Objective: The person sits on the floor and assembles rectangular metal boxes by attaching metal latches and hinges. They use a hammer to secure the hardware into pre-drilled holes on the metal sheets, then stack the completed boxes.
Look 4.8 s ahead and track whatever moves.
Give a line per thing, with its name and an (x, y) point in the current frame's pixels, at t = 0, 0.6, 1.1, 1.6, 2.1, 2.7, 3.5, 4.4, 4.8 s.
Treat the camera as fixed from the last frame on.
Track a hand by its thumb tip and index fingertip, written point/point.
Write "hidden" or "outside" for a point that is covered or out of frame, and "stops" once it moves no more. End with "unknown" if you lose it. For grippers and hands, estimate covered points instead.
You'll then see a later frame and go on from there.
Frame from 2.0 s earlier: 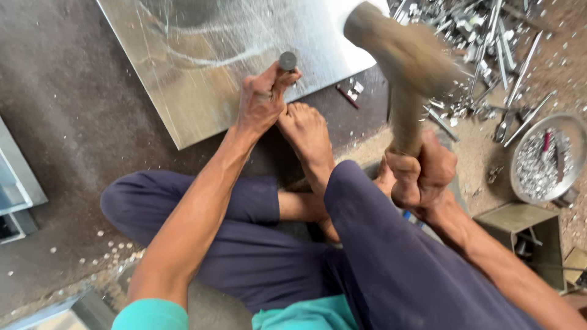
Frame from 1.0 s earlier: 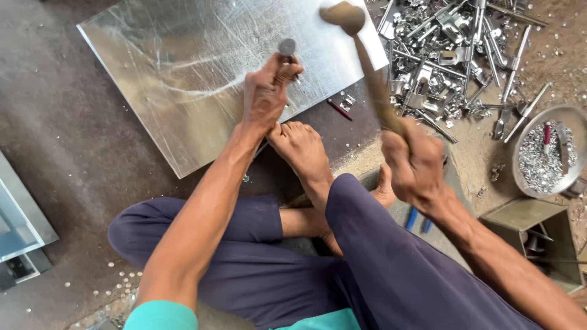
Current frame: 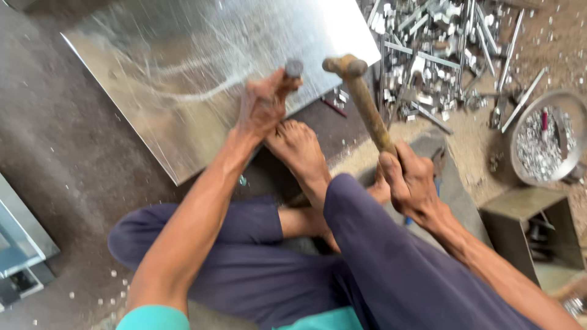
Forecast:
wooden-handled hammer: (368, 110) (390, 110) (366, 8) (257, 123) (265, 104) (257, 93) (309, 71) (340, 169) (352, 155)
steel punch: (294, 73) (298, 73) (110, 135) (182, 80) (223, 79) (229, 76) (246, 63) (260, 217) (270, 209)
rectangular sheet-metal box lid: (222, 60) (222, 60) (210, 62) (192, 90) stops
left hand: (292, 86)/(294, 76) (293, 83)/(294, 81) (116, 144)/(121, 142) (191, 85)/(195, 75) (228, 86)/(229, 78) (227, 84)/(227, 76) (250, 76)/(253, 69) (243, 189)/(245, 182) (228, 176)/(203, 166)
right hand: (385, 157)/(390, 163) (384, 156)/(381, 157) (350, 64)/(371, 61) (302, 148)/(306, 137) (311, 135)/(318, 136) (310, 137)/(317, 141) (342, 130)/(346, 138) (366, 167)/(377, 150) (387, 79)/(370, 80)

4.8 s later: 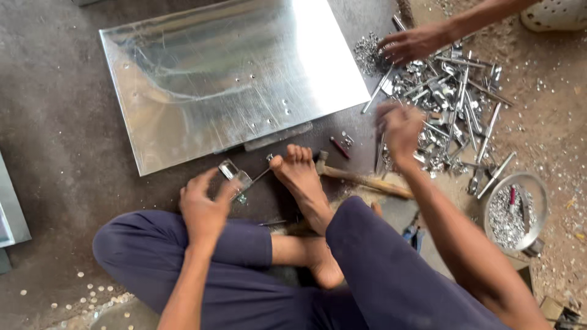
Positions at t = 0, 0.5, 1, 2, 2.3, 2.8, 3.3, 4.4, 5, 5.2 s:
rectangular sheet-metal box lid: (234, 75) (234, 75) (234, 75) (234, 75) (234, 75) (234, 75) (234, 75) (279, 1) (223, 121) (213, 102)
small metal latch plate: (228, 170) (227, 170) (188, 183) (307, 128) (308, 134) (301, 141) (263, 109) hidden hidden hidden
left hand: (236, 177)/(212, 163) (238, 197)/(235, 174) (192, 187)/(185, 174) (308, 143)/(305, 130) (309, 147)/(306, 138) (294, 150)/(295, 139) (253, 108)/(249, 106) (264, 208)/(293, 194) (237, 180)/(242, 167) (242, 143)/(249, 155)
right hand: (391, 112)/(375, 111) (378, 68)/(380, 64) (381, 64)/(383, 64) (316, 137)/(320, 127) (325, 147)/(321, 138) (308, 139)/(304, 134) (273, 103)/(274, 97) (310, 138)/(323, 130) (283, 160)/(267, 154) (291, 145)/(260, 146)

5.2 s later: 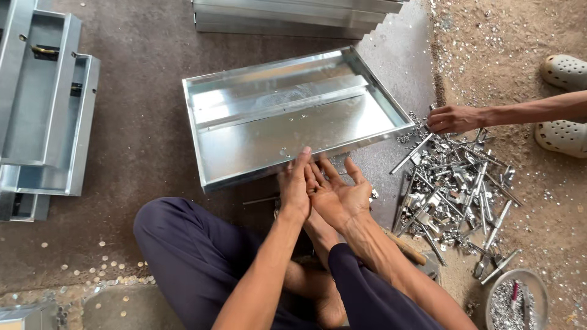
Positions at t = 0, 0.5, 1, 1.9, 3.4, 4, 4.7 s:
wooden-handled hammer: (399, 245) (399, 245) (399, 245) (388, 211) (340, 179) (389, 107) (387, 157)
rectangular sheet-metal box lid: (292, 116) (283, 92) (287, 98) (287, 97) (288, 99) (318, 87) (329, 95)
rectangular steel block: hidden (310, 139) hidden hidden hidden (322, 150) (322, 150)
left hand: (309, 151)/(307, 164) (284, 115)/(287, 121) (297, 156)/(298, 156) (300, 158)/(289, 148) (300, 158)/(284, 145) (321, 142)/(318, 147) (313, 147)/(297, 133)
right hand: (349, 162)/(323, 157) (300, 142)/(318, 133) (355, 149)/(357, 148) (399, 222)/(405, 218) (356, 193)/(361, 202) (365, 142)/(379, 133) (393, 189)/(386, 198)

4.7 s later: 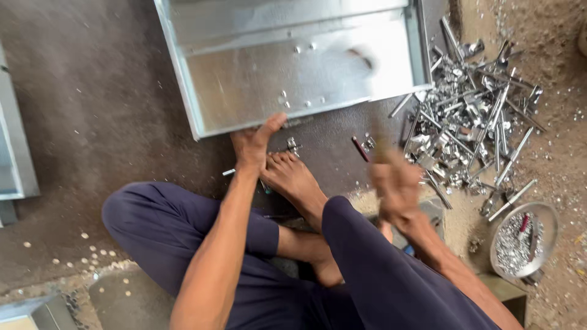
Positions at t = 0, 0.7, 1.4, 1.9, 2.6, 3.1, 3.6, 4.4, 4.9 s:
wooden-handled hammer: (378, 124) (370, 147) (359, 181) stops
rectangular sheet-metal box lid: (293, 46) (299, 40) (314, 33) (302, 27) stops
small metal latch bracket: hidden hidden (317, 73) (344, 130) (340, 141) (337, 138) (332, 134) (333, 129) (331, 129)
left hand: (283, 119)/(262, 99) (283, 119)/(276, 121) (311, 85)/(314, 69) (336, 133)/(336, 123) (336, 145)/(336, 136) (332, 143)/(331, 137) (330, 141)/(327, 136) (332, 138)/(329, 132) (329, 137)/(331, 131)
right hand: (383, 169)/(375, 175) (370, 188)/(374, 183) (439, 66)/(444, 59) (416, 84)/(417, 83) (411, 83)/(411, 84) (410, 74)/(411, 75) (412, 72)/(415, 68) (364, 121)/(363, 119) (349, 135)/(348, 126)

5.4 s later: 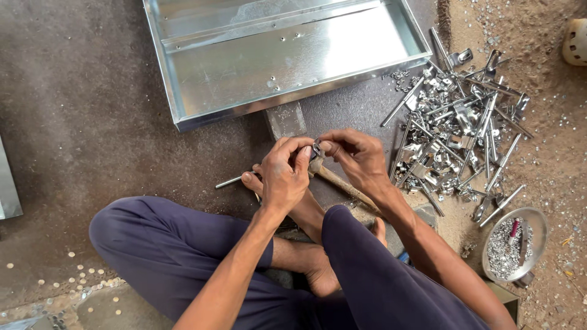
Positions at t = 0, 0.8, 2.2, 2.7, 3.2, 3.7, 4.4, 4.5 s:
wooden-handled hammer: (349, 189) (349, 189) (349, 189) (349, 189) (349, 189) (349, 189) (355, 187) (361, 195)
rectangular sheet-metal box lid: (284, 39) (285, 30) (292, 80) (277, 62) (292, 66) (295, 77) (292, 74) (291, 73)
small metal latch bracket: (316, 148) (309, 120) hidden hidden hidden hidden hidden hidden
left hand: (308, 148)/(310, 141) (267, 112)/(269, 84) (268, 115)/(264, 101) (252, 131)/(259, 125) (259, 108)/(261, 108) (287, 154)/(281, 145) (282, 155)/(274, 144) (279, 158)/(271, 145)
right hand: (323, 148)/(323, 138) (313, 120)/(310, 107) (319, 111)/(295, 110) (300, 118)/(294, 121) (303, 114)/(297, 114) (333, 144)/(337, 139) (371, 204)/(378, 197) (383, 221)/(381, 215)

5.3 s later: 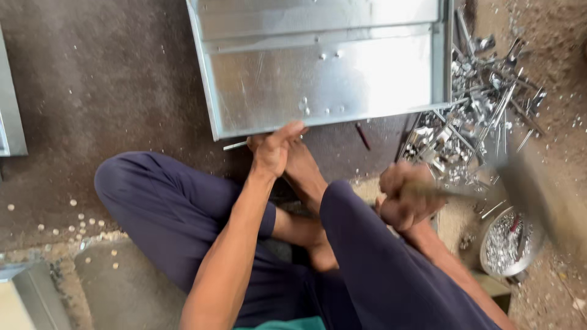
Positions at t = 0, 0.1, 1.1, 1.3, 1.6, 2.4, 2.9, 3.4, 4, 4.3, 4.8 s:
wooden-handled hammer: (477, 192) (355, 133) (377, 178) (377, 178) (377, 178) (393, 168) (381, 112) (390, 139) (398, 160) (436, 191) (436, 191)
rectangular sheet-metal box lid: (323, 50) (323, 46) (342, 9) (314, 0) (330, 14) (333, 15) (342, 19) (335, 15) (331, 6) outside (254, 13)
left hand: (299, 130)/(292, 117) (297, 131)/(287, 113) (295, 34)/(295, 32) (261, 31)/(264, 39) (289, 89)/(293, 95) (265, 64)/(245, 72) (263, 61)/(236, 78) (262, 64)/(241, 71) (279, 67)/(259, 46) (355, 33)/(371, 6) (208, 115)/(168, 109)
right hand: (363, 181)/(368, 183) (366, 161)/(369, 167) (284, 60)/(286, 50) (277, 123)/(272, 89) (318, 102)/(327, 82) (397, 188)/(399, 190) (372, 155)/(369, 168) (376, 159)/(375, 167) (388, 178)/(392, 182) (388, 143)/(397, 129) (343, 174)/(350, 123)

